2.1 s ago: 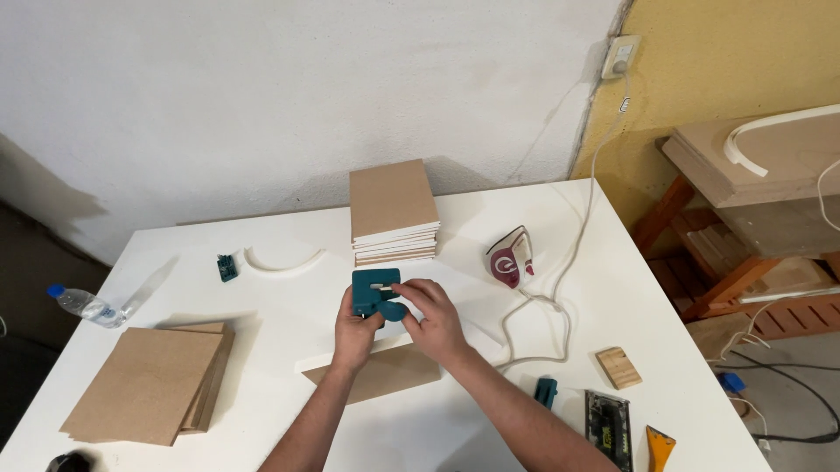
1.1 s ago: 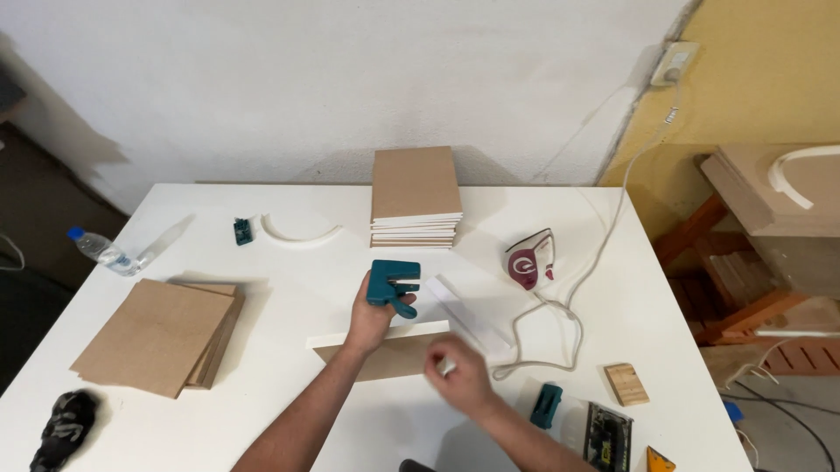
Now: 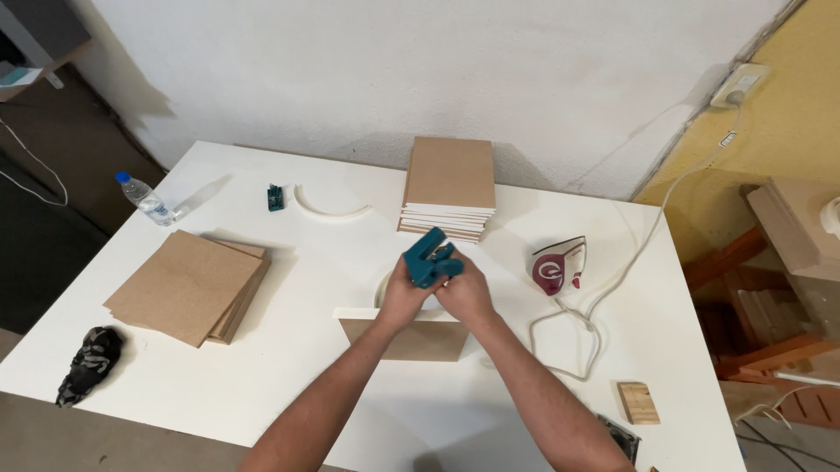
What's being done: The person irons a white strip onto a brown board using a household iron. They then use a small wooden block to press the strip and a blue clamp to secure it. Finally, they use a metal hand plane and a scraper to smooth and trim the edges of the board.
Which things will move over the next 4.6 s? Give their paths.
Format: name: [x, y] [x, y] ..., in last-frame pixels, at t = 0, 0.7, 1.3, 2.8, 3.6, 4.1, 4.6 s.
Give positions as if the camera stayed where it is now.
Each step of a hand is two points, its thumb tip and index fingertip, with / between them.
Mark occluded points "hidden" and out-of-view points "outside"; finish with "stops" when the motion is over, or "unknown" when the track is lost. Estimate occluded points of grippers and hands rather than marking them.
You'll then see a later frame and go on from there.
large teal end cutter with knob: [429, 261] [381, 350] [342, 332] [338, 318] [265, 349] [303, 307] [303, 307]
brown board with white edge strip: [404, 336] [404, 338] [410, 334] [398, 322] [400, 342] [400, 385] [403, 409]
left hand: [447, 277]/[425, 257] [347, 333]/[348, 310] [353, 330]/[356, 320] [344, 314]/[333, 317] [253, 345]/[252, 354] [280, 379]/[251, 357] outside
right hand: [436, 275]/[440, 260] [397, 366]/[399, 343] [355, 349]/[360, 328] [333, 342]/[362, 320] [407, 336]/[400, 333] [403, 414]/[394, 400] [396, 465]/[394, 455]

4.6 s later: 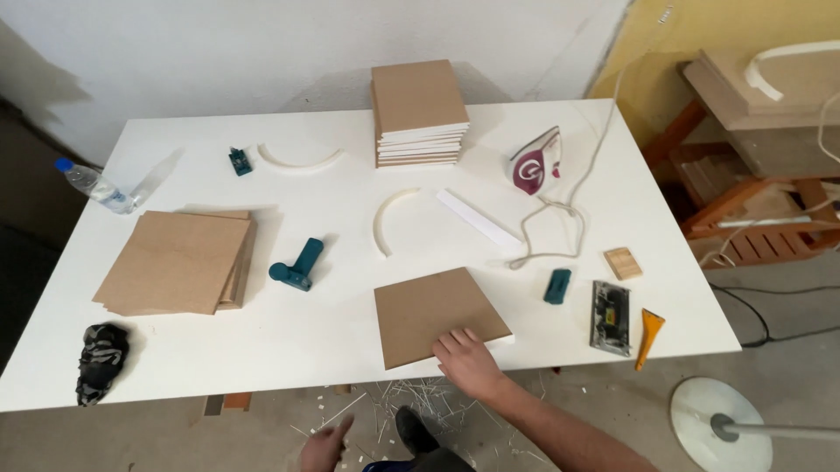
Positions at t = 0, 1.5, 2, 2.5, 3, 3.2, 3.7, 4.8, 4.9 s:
brown board with white edge strip: [437, 316] [460, 331] stops
small teal edge trimmer: [558, 286] [563, 281] [534, 392] [429, 423] [425, 417] [429, 417] [480, 403] [436, 418] [428, 417]
left hand: [352, 415]/[347, 446] [490, 362]/[515, 329] stops
right hand: [444, 363]/[441, 353] [555, 287]/[574, 291] [535, 388]/[556, 392] [438, 424]/[447, 418] [434, 418]/[443, 413] [438, 417]/[447, 412] [487, 402]/[499, 400] [447, 421]/[455, 416] [437, 419]/[445, 414]

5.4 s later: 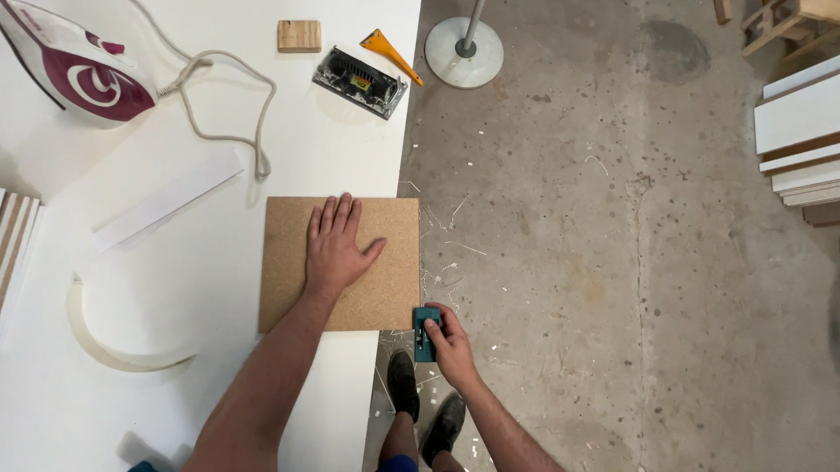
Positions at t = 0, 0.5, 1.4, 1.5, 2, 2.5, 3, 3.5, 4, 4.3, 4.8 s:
small teal edge trimmer: [427, 334] [426, 284] [483, 249] [478, 273] [484, 280] [330, 140] [317, 136] stops
black and metal hand sander: [360, 81] [360, 81] [360, 81] [360, 81] [360, 81] [360, 81] [413, 104] [435, 330] [417, 217] [419, 282] [418, 256]
right hand: [430, 322]/[426, 309] [424, 272]/[425, 258] [481, 234]/[484, 232] [470, 266]/[475, 260] [484, 271]/[495, 256] [321, 131]/[339, 119] [427, 88]/[410, 98] [443, 322]/[444, 320] [422, 199]/[426, 197] [423, 266]/[428, 266] [424, 240]/[429, 242]

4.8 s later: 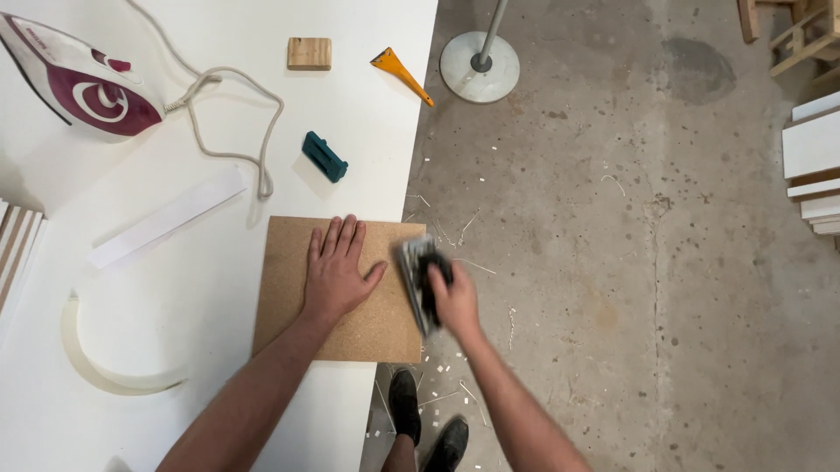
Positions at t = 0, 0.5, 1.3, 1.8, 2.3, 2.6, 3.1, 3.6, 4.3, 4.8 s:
black and metal hand sander: [424, 282] [423, 240] [426, 294] [430, 249] [421, 273] [420, 251] [416, 203] [383, 142] stops
orange scraper: [400, 73] [400, 73] [400, 73] [400, 73] [400, 73] [400, 73] [400, 73] [400, 69] [441, 340] [406, 395]
right hand: [430, 267]/[435, 267] [425, 224]/[435, 224] [435, 274]/[437, 277] [439, 230]/[441, 233] [423, 255]/[431, 257] [424, 232]/[434, 235] [416, 183]/[430, 191] [395, 76]/[402, 75] [439, 339]/[440, 348] [406, 393]/[403, 399]

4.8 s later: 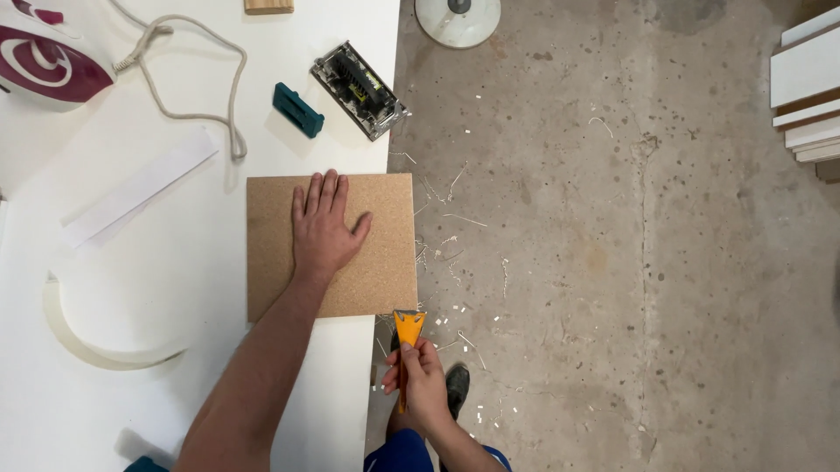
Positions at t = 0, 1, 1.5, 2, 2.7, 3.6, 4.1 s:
black and metal hand sander: [358, 90] [358, 90] [358, 90] [358, 90] [358, 90] [390, 119] [420, 290]
orange scraper: [407, 346] [413, 218] [475, 237] [506, 291] [451, 146] [364, 23] [364, 23]
left hand: [368, 214]/[343, 175] [375, 215]/[348, 179] [370, 218]/[347, 178] [509, 245]/[508, 251] [374, 220]/[350, 180] stops
right hand: [407, 344]/[404, 350] [412, 213]/[407, 220] [476, 238]/[468, 233] [507, 299]/[496, 287] [454, 158]/[460, 148] [396, 102]/[401, 92] [425, 274]/[431, 264]

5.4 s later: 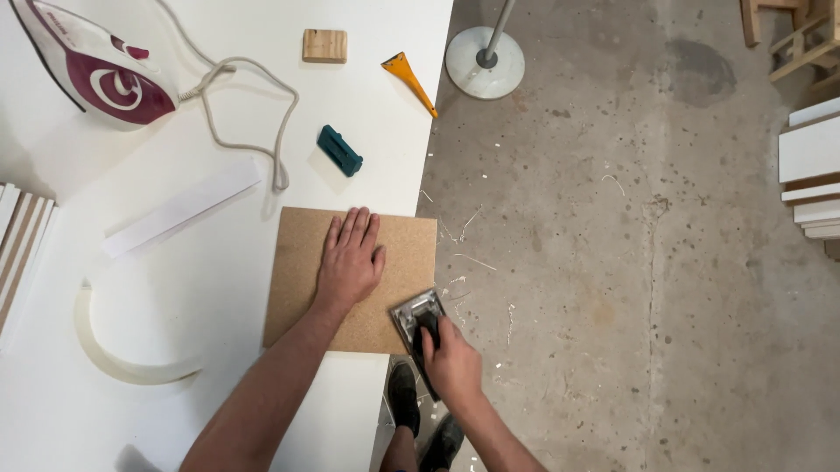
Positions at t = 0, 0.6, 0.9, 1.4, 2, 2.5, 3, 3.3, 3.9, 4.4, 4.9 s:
black and metal hand sander: [425, 341] [425, 256] [425, 349] [431, 333] [435, 236] [425, 236] [422, 248] [437, 342] [375, 114] [382, 116] [382, 116]
right hand: [424, 333]/[437, 329] [421, 251]/[435, 255] [425, 343]/[438, 338] [434, 311]/[442, 313] [437, 217]/[446, 214] [426, 218]/[439, 225] [422, 236]/[436, 240] [440, 333]/[456, 336] [401, 107]/[418, 92] [428, 224]/[431, 229] [449, 315]/[438, 315]

